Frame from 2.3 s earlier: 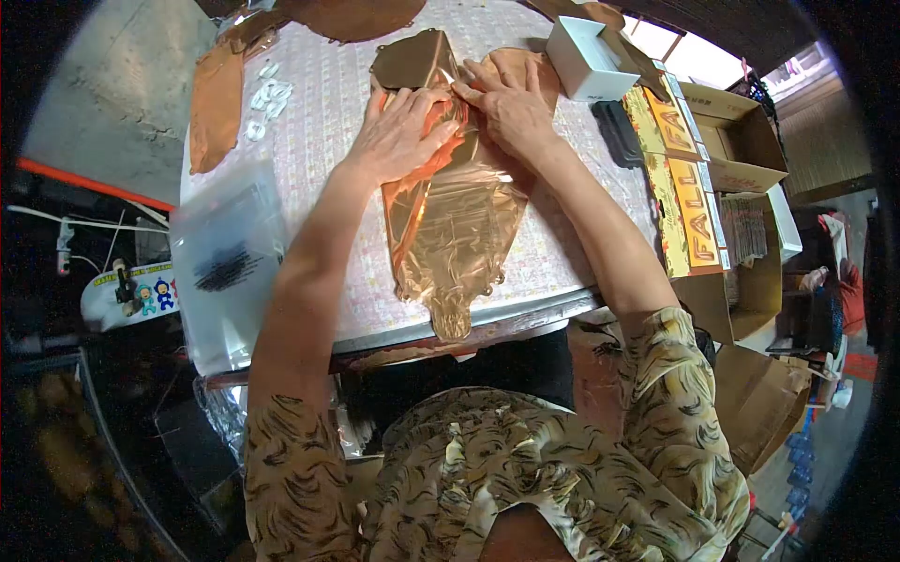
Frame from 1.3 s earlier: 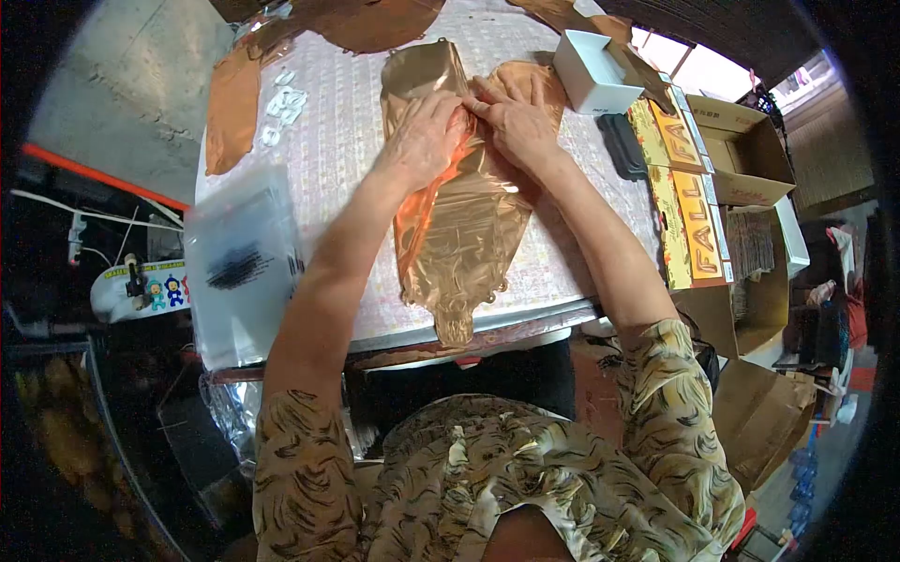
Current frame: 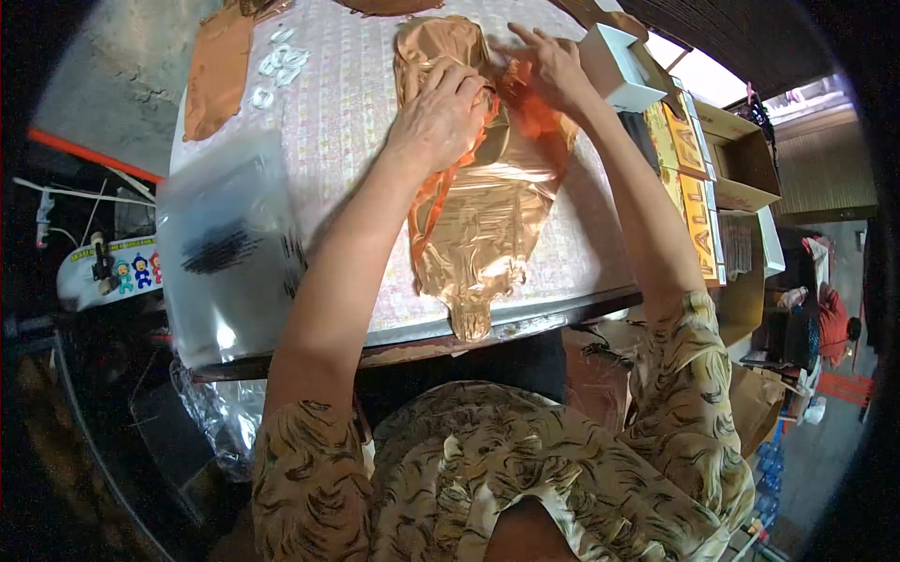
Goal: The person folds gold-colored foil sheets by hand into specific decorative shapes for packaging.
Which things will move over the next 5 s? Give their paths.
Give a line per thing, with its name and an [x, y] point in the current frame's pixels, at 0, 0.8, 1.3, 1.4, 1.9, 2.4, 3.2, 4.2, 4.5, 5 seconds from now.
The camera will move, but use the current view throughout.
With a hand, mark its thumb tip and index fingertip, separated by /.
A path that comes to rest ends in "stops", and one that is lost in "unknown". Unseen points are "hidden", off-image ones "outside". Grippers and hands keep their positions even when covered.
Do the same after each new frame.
gold heart-shaped foil sheet: [481, 162] [479, 163] [480, 167] [481, 168] [481, 163] [492, 178] [484, 167] stops
right hand: [521, 63]/[492, 45] [539, 107]/[491, 80] [525, 115]/[496, 91] [526, 117]/[500, 91] [459, 242]/[420, 210] [500, 341]/[468, 310] [563, 99]/[578, 97] [565, 75]/[550, 37] [522, 84]/[481, 59] [514, 58]/[471, 31]

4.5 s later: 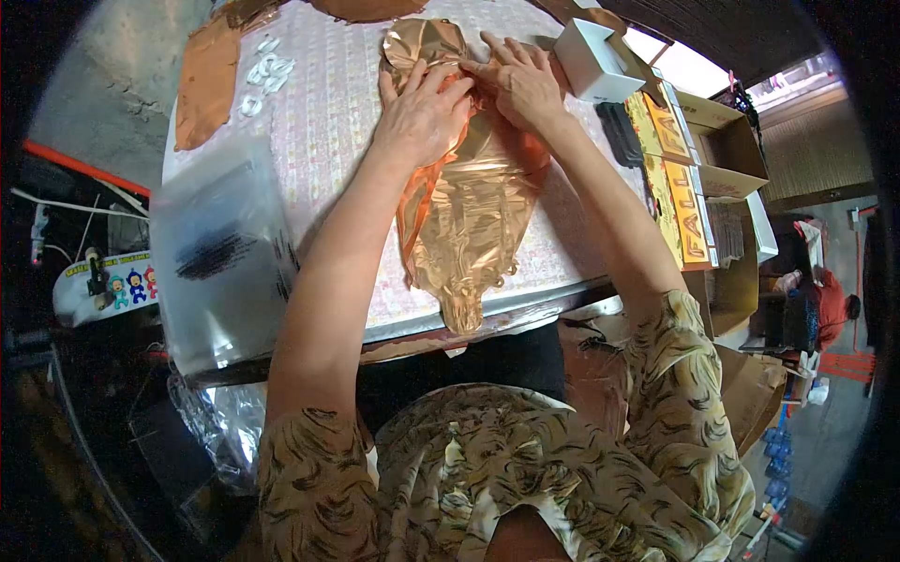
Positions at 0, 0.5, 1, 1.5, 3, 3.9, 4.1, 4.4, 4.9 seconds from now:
gold heart-shaped foil sheet: [467, 163] [467, 166] [465, 167] [461, 169] [458, 162] [446, 164] [444, 165] stops
left hand: [464, 103]/[466, 80] [465, 104]/[470, 81] [466, 102]/[460, 72] [464, 105]/[458, 76] [454, 110]/[447, 89] [464, 127]/[462, 75] [462, 129]/[461, 73] [452, 126]/[455, 72] [442, 110]/[442, 83]
right hand: [502, 81]/[461, 60] [494, 57]/[451, 33] [494, 60]/[459, 41] [470, 41]/[461, 30] [533, 95]/[529, 72] [459, 117]/[471, 84] stops

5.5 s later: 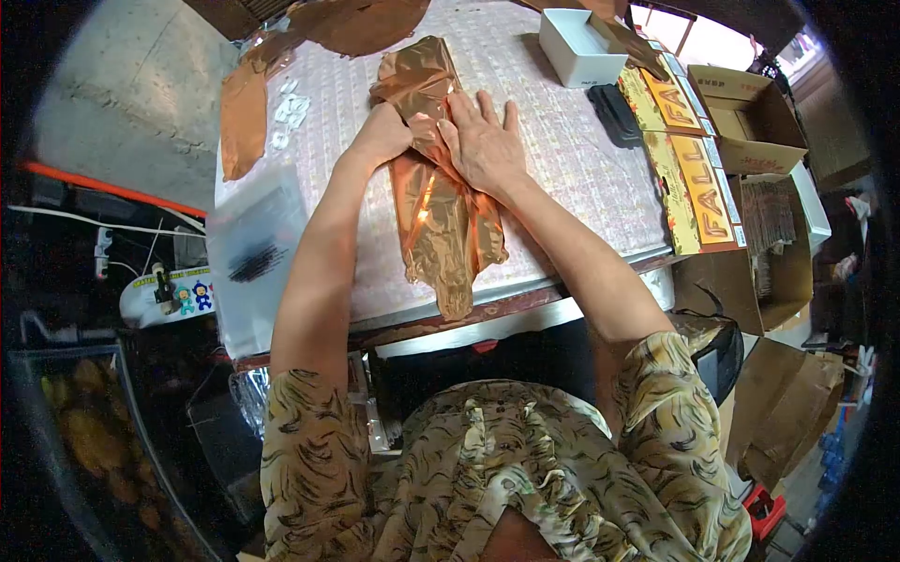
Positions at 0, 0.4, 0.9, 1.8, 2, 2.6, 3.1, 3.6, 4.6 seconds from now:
left hand: [434, 118]/[430, 100] [395, 88]/[400, 77] [455, 82]/[450, 57] [434, 66]/[445, 49] [454, 79]/[453, 50] [462, 87]/[458, 55] [447, 56]/[438, 34] [459, 72]/[461, 49] [463, 76]/[461, 51]

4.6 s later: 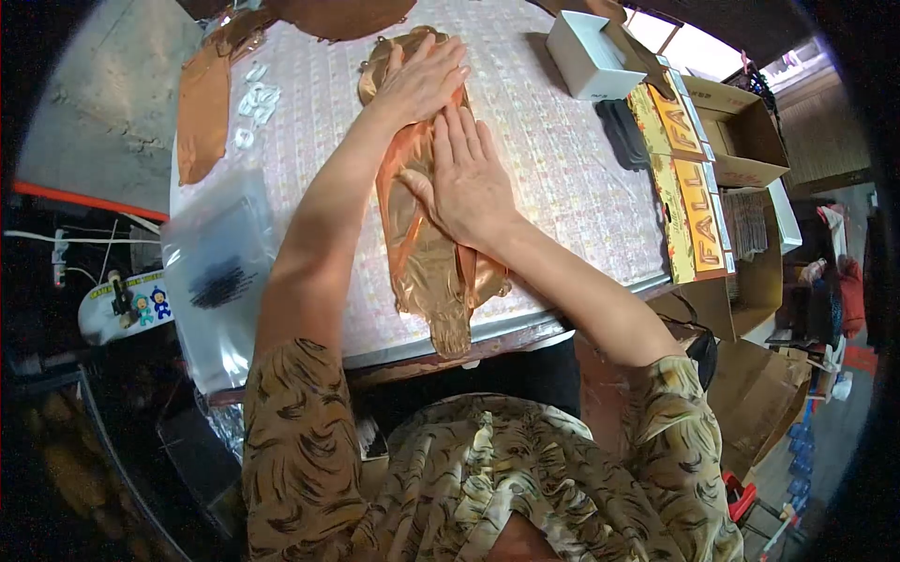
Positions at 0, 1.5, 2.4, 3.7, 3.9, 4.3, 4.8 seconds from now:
gold heart-shaped foil sheet: [432, 183] [428, 182] [439, 182] [445, 171] [453, 172] stops
left hand: [462, 73]/[460, 44] [317, 101]/[321, 94] [455, 37]/[456, 47] [430, 153]/[424, 114] [429, 153]/[423, 115] [431, 153]/[424, 115] [426, 131]/[412, 127]
right hand: [406, 169]/[447, 110] [405, 176]/[427, 117] [429, 143]/[472, 112] [462, 145]/[437, 107] [473, 110]/[459, 72] [463, 164]/[467, 123] [452, 185]/[466, 137]

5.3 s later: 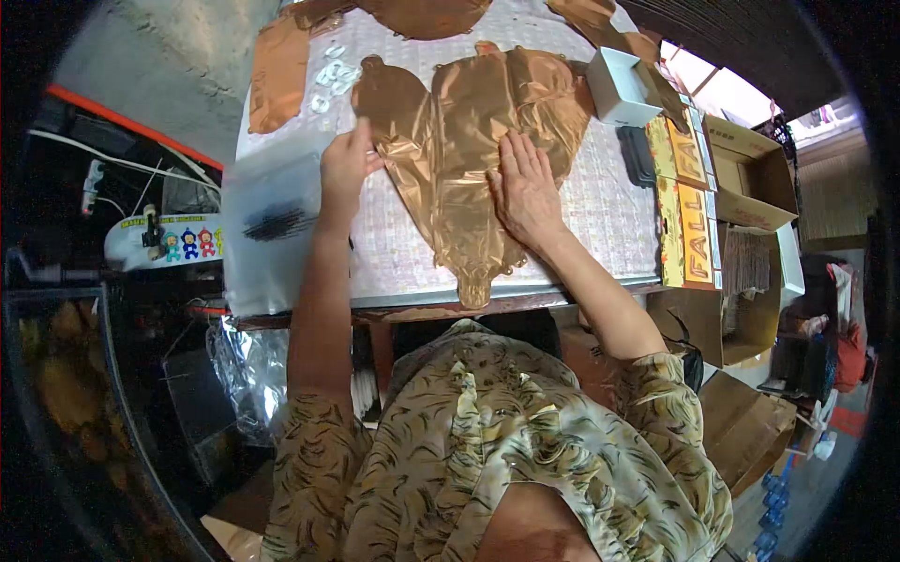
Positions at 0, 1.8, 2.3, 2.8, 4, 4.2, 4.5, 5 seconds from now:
left hand: [371, 127]/[368, 133] [452, 72]/[437, 76] unknown
right hand: [493, 172]/[508, 137] [457, 161]/[471, 122] unknown

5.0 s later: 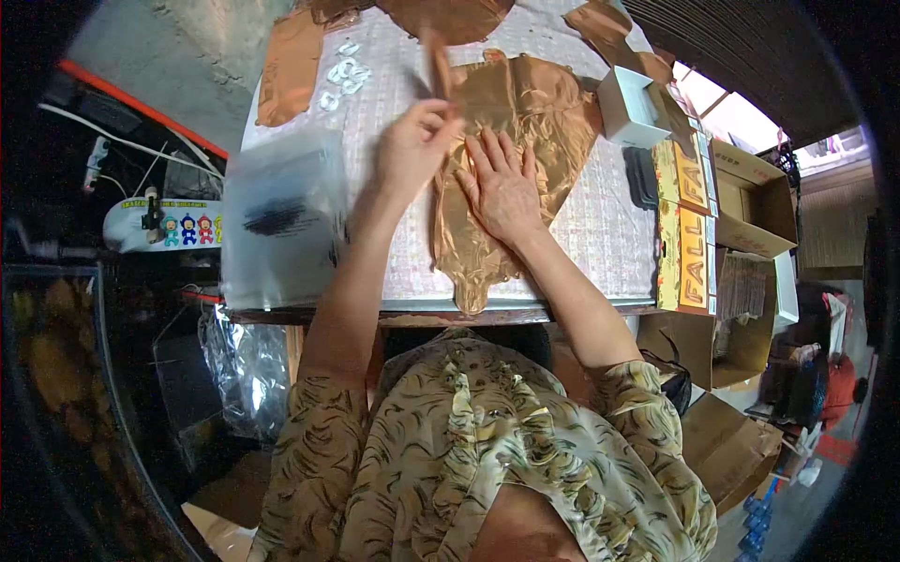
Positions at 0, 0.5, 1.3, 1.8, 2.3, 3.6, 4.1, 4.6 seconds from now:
left hand: [450, 126]/[444, 109] [448, 130]/[459, 103] [449, 108]/[458, 81] [452, 82]/[451, 69] [451, 101]/[463, 82] [466, 153]/[466, 106] [468, 155]/[468, 103] [479, 119]/[492, 97]
right hand: [461, 174]/[473, 136] [468, 178]/[482, 147] [473, 180]/[480, 151] [472, 179]/[479, 146] [473, 180]/[481, 148] [455, 287]/[435, 263] [455, 284]/[431, 252] [455, 282]/[434, 254]

